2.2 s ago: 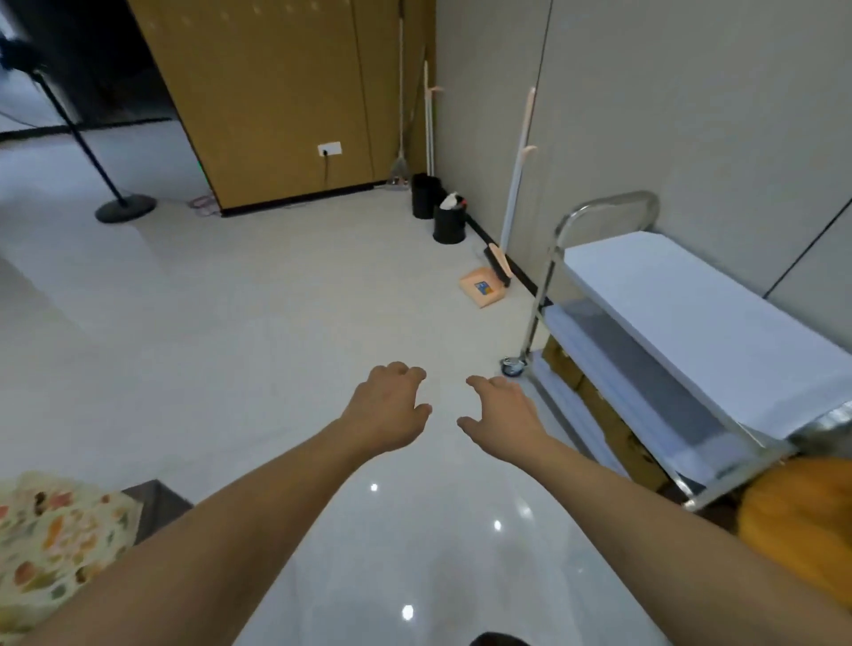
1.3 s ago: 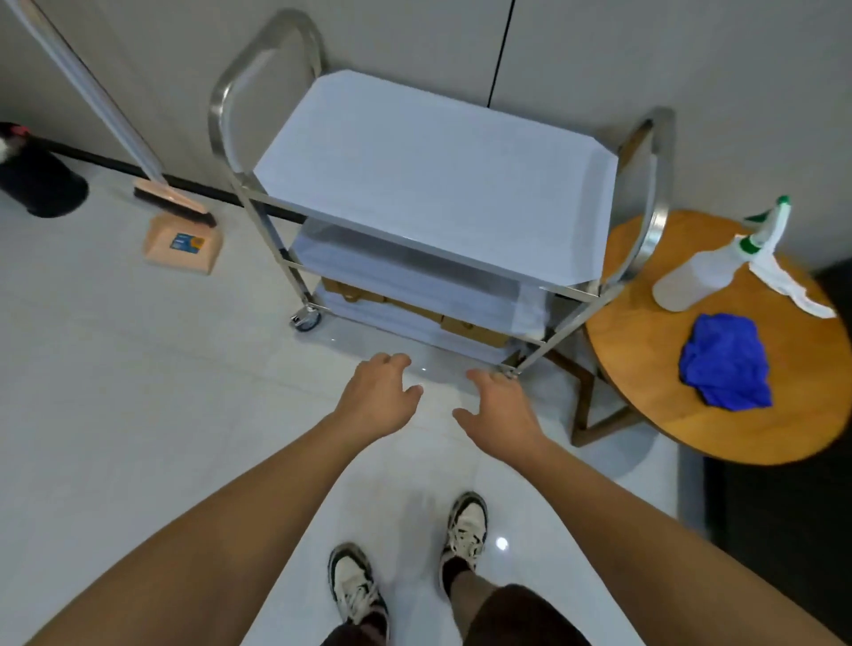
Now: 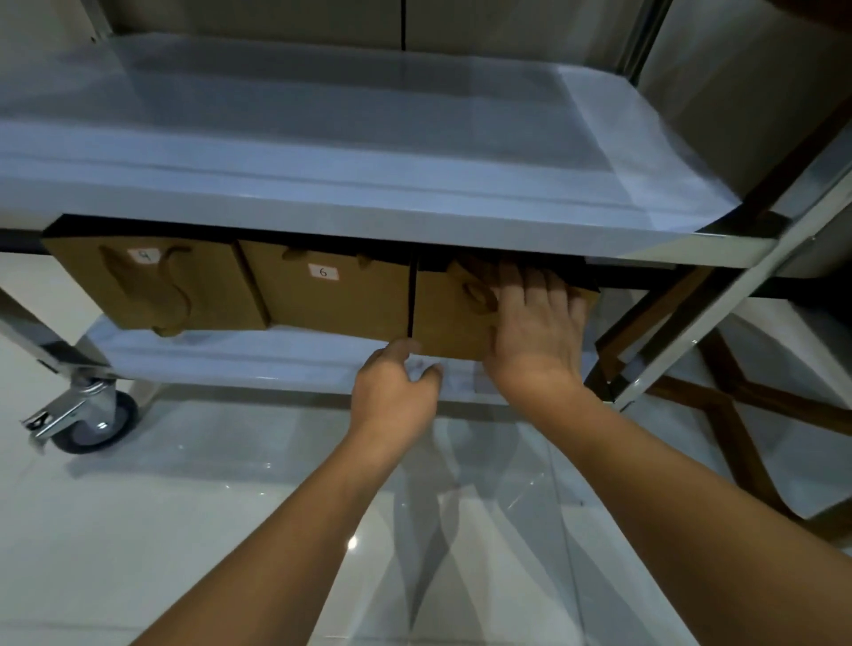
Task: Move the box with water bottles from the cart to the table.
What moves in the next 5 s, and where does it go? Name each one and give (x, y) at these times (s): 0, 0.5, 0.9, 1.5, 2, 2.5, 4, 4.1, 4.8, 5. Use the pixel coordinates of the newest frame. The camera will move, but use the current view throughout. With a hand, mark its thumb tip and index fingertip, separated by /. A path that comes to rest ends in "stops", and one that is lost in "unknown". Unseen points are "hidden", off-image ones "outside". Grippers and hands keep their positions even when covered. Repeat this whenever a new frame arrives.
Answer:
brown paper bag with water bottle: (482, 313) (501, 353) (491, 369) (526, 600) hidden hidden hidden hidden hidden hidden
left hand: (434, 358)/(416, 337) (449, 351)/(429, 330) (417, 386)/(412, 360) (397, 520)/(391, 522) unknown
right hand: (499, 336)/(508, 257) (496, 378)/(496, 365) (462, 373)/(471, 371) (524, 425)/(606, 495) unknown

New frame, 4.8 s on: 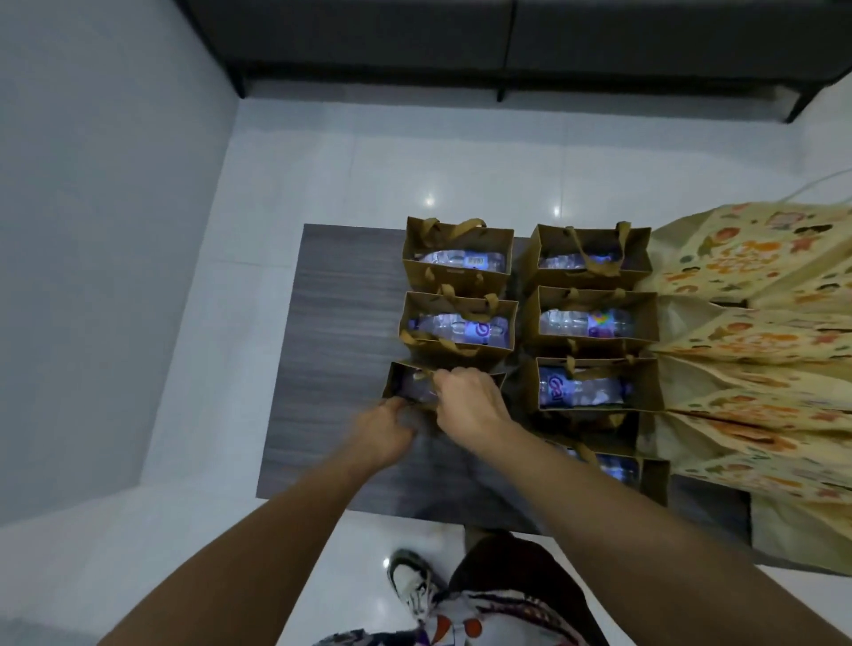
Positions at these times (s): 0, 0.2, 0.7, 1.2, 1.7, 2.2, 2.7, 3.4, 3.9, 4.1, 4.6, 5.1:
brown paper bag with water bottle: (433, 390) (434, 387) (438, 399) (449, 428) stops
left hand: (414, 424)/(408, 401) (418, 420)/(414, 396) (412, 400)/(416, 372) (682, 613)/(718, 501) unknown
right hand: (444, 397)/(437, 382) (449, 384)/(442, 374) (459, 411)/(464, 373) outside/(788, 616) unknown

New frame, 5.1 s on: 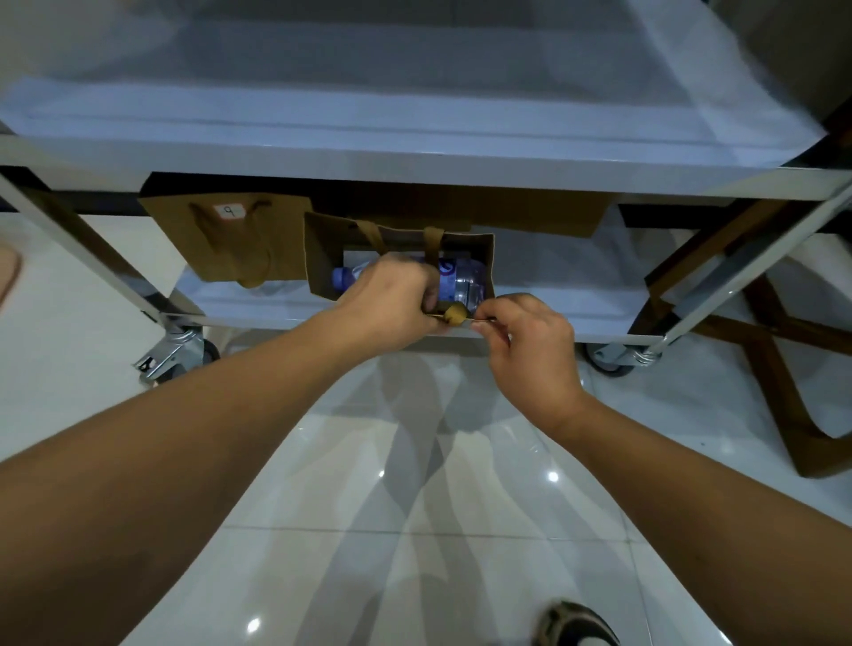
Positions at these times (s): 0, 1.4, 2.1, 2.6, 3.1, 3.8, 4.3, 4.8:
brown paper bag with water bottle, labeled 6: (399, 270) (415, 327) hidden hidden hidden hidden hidden hidden
left hand: (448, 323)/(429, 308) (412, 145)/(417, 157) unknown
right hand: (480, 323)/(482, 313) (545, 345)/(528, 353) unknown

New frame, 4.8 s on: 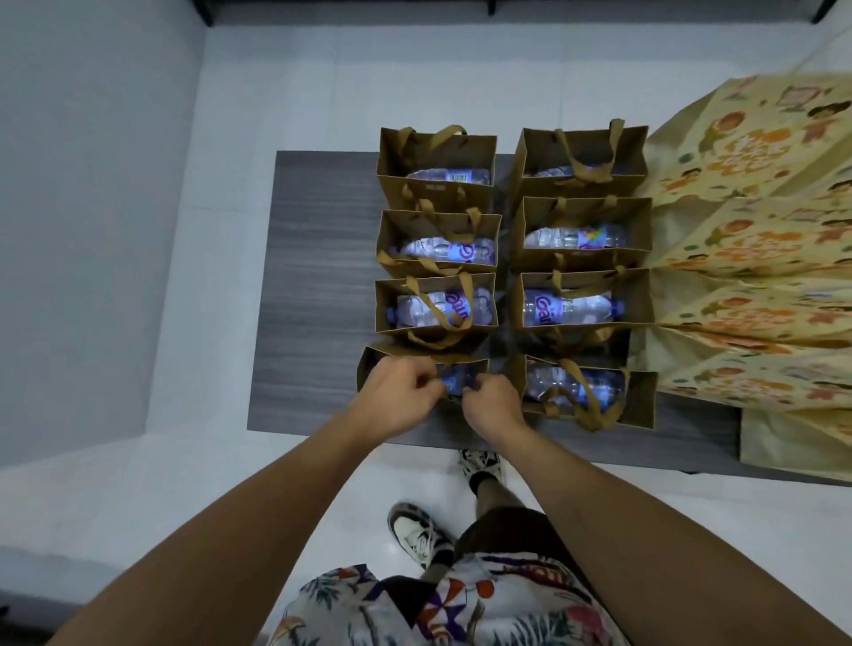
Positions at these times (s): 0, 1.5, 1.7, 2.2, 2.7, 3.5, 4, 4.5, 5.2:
brown paper bag with water bottle, labeled 6: (426, 378) (433, 472) (433, 472) hidden hidden hidden hidden hidden hidden
left hand: (439, 380)/(430, 397) outside outside outside outside outside outside outside outside
right hand: (471, 389)/(467, 393) outside outside outside outside outside outside outside outside

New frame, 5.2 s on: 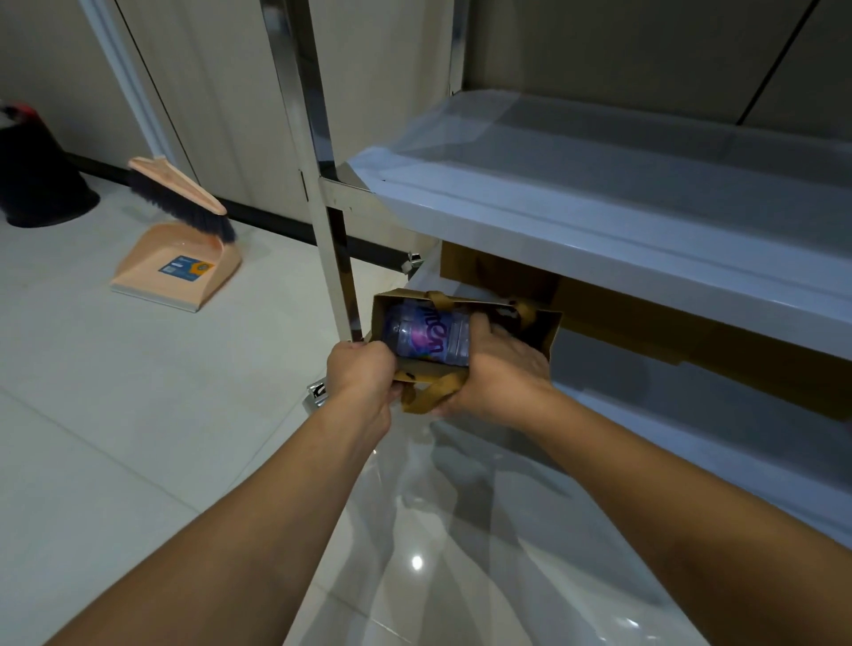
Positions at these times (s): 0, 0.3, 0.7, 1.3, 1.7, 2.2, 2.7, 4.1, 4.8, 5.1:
brown paper bag with water bottle, labeled 9: (459, 342) (461, 341) (459, 343) (443, 373) hidden hidden hidden hidden hidden hidden
left hand: (386, 363)/(384, 345) (384, 355)/(381, 342) (385, 341)/(383, 338) (338, 357)/(324, 372) unknown
right hand: (420, 401)/(462, 324) (424, 376)/(471, 319) (425, 373)/(437, 358) (405, 249)/(402, 246) unknown

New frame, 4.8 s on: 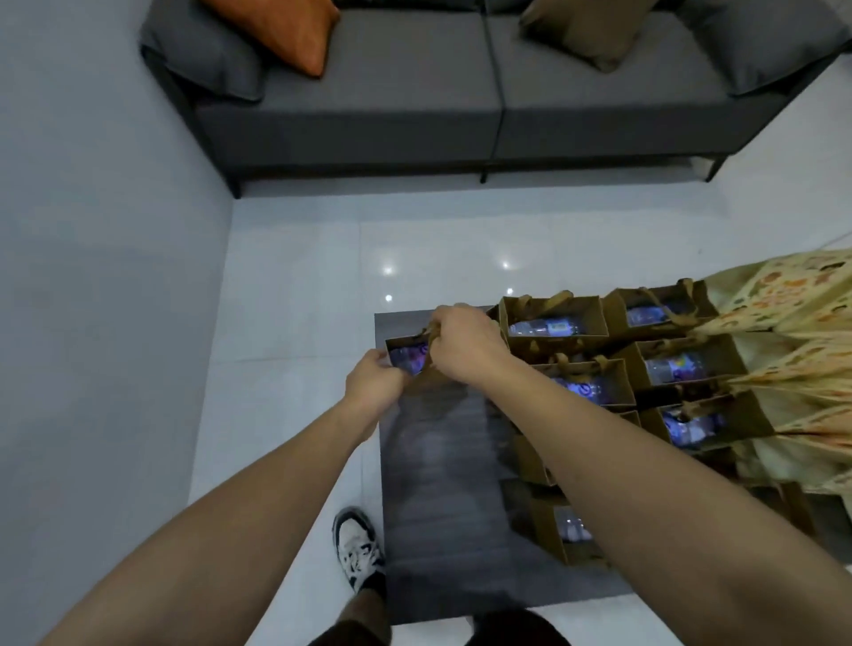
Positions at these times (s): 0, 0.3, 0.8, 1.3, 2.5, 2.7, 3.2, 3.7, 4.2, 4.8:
brown paper bag with water bottle, labeled 9: (437, 354) (441, 336) (443, 324) (454, 337) hidden hidden hidden hidden hidden hidden
left hand: (412, 375)/(389, 351) (414, 355)/(400, 336) (414, 354)/(406, 335) (448, 303)/(446, 276) unknown
right hand: (436, 344)/(433, 332) (441, 319)/(437, 315) (444, 329)/(446, 310) (513, 350)/(511, 314) unknown

